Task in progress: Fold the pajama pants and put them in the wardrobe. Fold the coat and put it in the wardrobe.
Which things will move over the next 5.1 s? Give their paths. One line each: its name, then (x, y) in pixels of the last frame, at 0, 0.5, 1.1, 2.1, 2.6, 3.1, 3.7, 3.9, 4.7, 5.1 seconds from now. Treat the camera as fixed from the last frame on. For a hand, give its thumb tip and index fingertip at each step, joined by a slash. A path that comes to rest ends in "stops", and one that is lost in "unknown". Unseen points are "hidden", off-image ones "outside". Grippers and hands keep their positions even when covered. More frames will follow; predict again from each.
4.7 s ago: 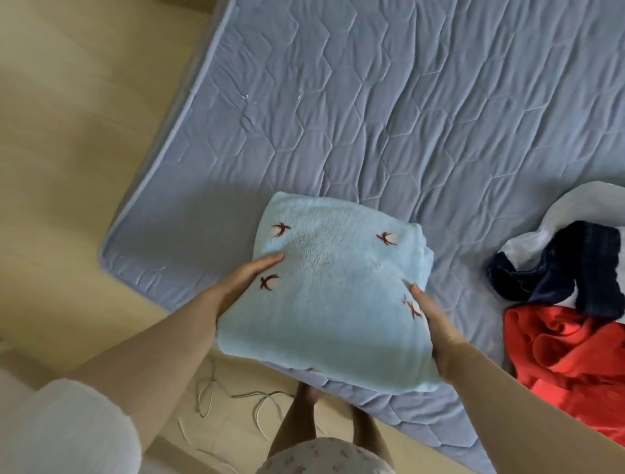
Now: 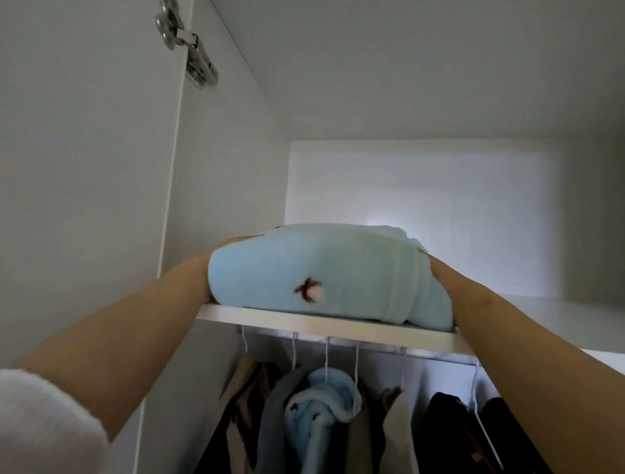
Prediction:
light blue fleece pajama pants: hidden (325, 274) (281, 265) (280, 283) hidden hidden hidden hidden hidden hidden

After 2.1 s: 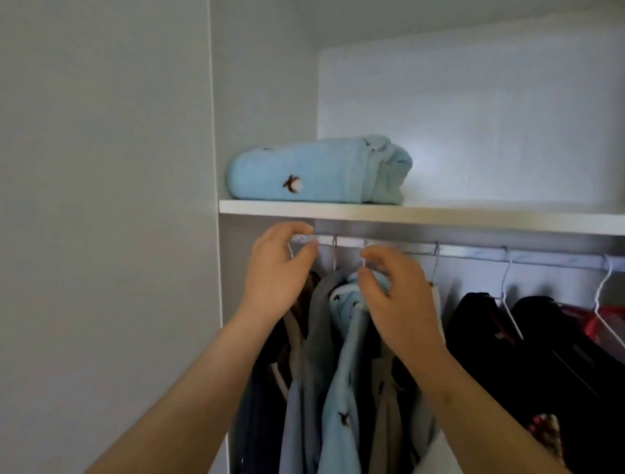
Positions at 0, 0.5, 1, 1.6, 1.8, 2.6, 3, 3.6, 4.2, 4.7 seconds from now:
left hand: (313, 241)/(316, 231) outside outside unknown
right hand: (359, 262)/(354, 249) outside/(396, 464) outside unknown

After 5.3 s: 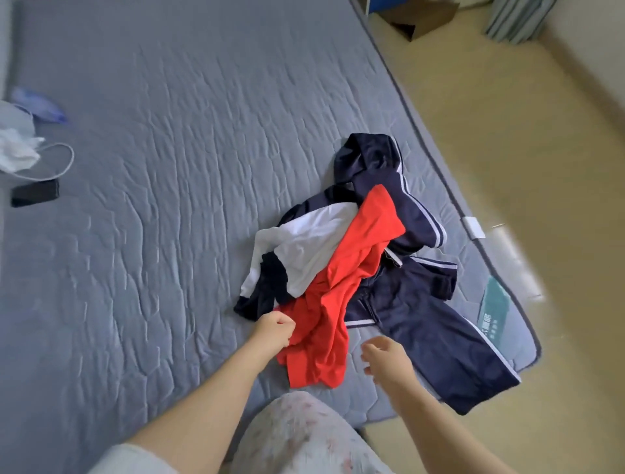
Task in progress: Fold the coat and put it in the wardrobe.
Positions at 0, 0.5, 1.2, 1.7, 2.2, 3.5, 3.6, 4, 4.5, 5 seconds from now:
white and navy zip jacket: (291, 254) (302, 251) (302, 270) (300, 322) (295, 378) (255, 383) (259, 358) (260, 339) (241, 361) (228, 353)
left hand: (288, 325)/(294, 328) (286, 292)/(285, 288) (290, 329)/(304, 327) (241, 333)/(240, 325) (249, 335)/(258, 336) (161, 396)/(178, 371) (144, 400)/(169, 372) (112, 259)/(144, 287) (142, 239)/(135, 223) (116, 261)/(96, 243)
right hand: (366, 349)/(359, 352) (344, 340)/(339, 341) (329, 293)/(321, 303) (301, 339)/(285, 329) (280, 342)/(267, 375) unknown

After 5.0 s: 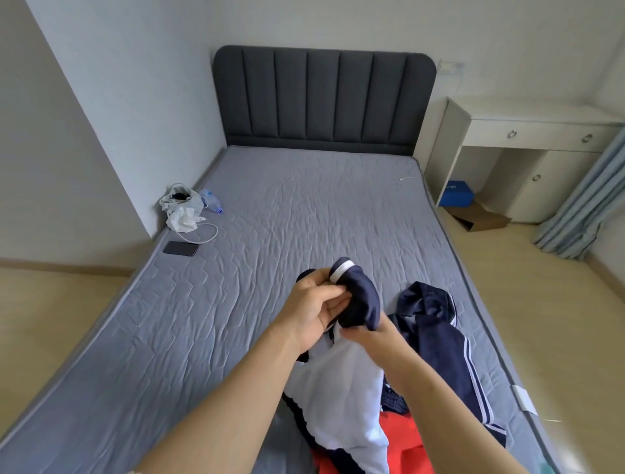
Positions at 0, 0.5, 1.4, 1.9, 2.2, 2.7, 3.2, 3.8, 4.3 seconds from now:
white and navy zip jacket: (342, 376) (353, 353) (302, 346) (310, 384) (332, 386) (300, 425) (231, 422) (128, 406) (106, 460)
left hand: (341, 288)/(351, 276) (341, 333)/(334, 293) (272, 292)/(262, 298) (298, 323)/(303, 329) (282, 312)/(307, 311) (268, 334)/(284, 333) (197, 407)/(202, 374) (76, 386)/(87, 337) (41, 393)/outside
right hand: (342, 324)/(342, 320) (391, 280)/(365, 276) (303, 300)/(300, 294) (338, 298)/(314, 307) (426, 342)/(425, 353) (325, 377)/(333, 395) (266, 368)/(251, 362) (170, 345)/(154, 343) (156, 400)/(163, 437)

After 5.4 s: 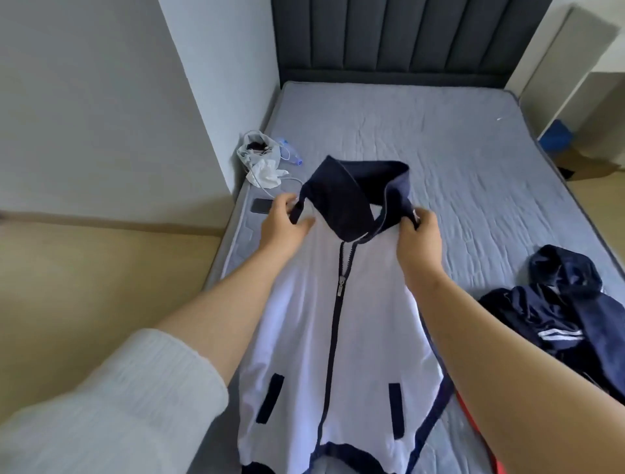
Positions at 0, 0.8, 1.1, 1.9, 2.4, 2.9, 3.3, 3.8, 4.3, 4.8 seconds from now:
white and navy zip jacket: (340, 323) (329, 329) (329, 333) (353, 323) (342, 324) (332, 325) (351, 341) (344, 343) (337, 337) (336, 333)
left hand: (315, 216)/(298, 197) (332, 373)/(328, 351) (350, 431)/(351, 402) (394, 355)/(387, 350) (379, 369)/(385, 364) (354, 411)/(362, 405) (364, 423)/(370, 419) (284, 384)/(290, 377) (252, 387)/(258, 383) (265, 375)/(265, 372)
right hand: (406, 218)/(407, 208) (376, 383)/(381, 363) (400, 425)/(400, 416) (451, 354)/(447, 353) (417, 386)/(426, 376) (380, 427)/(388, 423) (443, 462)/(442, 456) (347, 403)/(349, 390) (280, 398)/(286, 383) (292, 392)/(299, 379)

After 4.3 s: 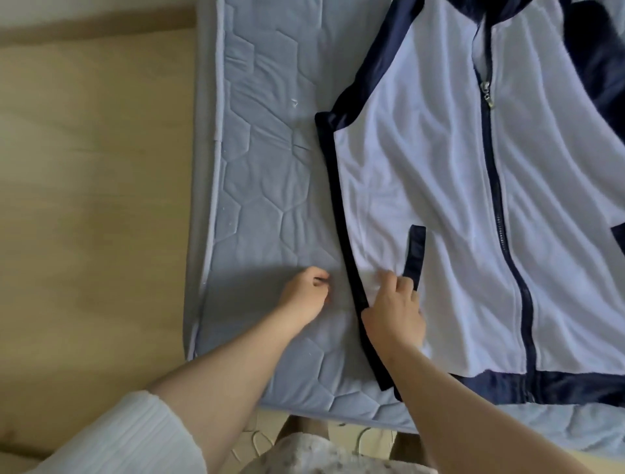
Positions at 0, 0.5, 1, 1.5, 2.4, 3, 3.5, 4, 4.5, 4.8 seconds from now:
white and navy zip jacket: (488, 195) (496, 189) (500, 185) (471, 166) (502, 167) (502, 197) (494, 190) (485, 194) (430, 234) (433, 232)
left hand: (323, 285)/(331, 278) (350, 279)/(346, 271) (142, 244)/(145, 238) (74, 137)/(61, 118) outside (359, 194)/(327, 194) (369, 277)/(368, 275) (356, 303)/(351, 293) (279, 336)/(265, 324) (291, 254)/(266, 234)
right hand: (377, 306)/(383, 279) (407, 306)/(412, 278) (360, 280)/(370, 251) (333, 282)/(347, 259) (441, 211)/(454, 190) (488, 276)/(495, 259) (433, 291)/(444, 249) (412, 323)/(403, 282) (345, 346)/(349, 315) (426, 244)/(434, 239)

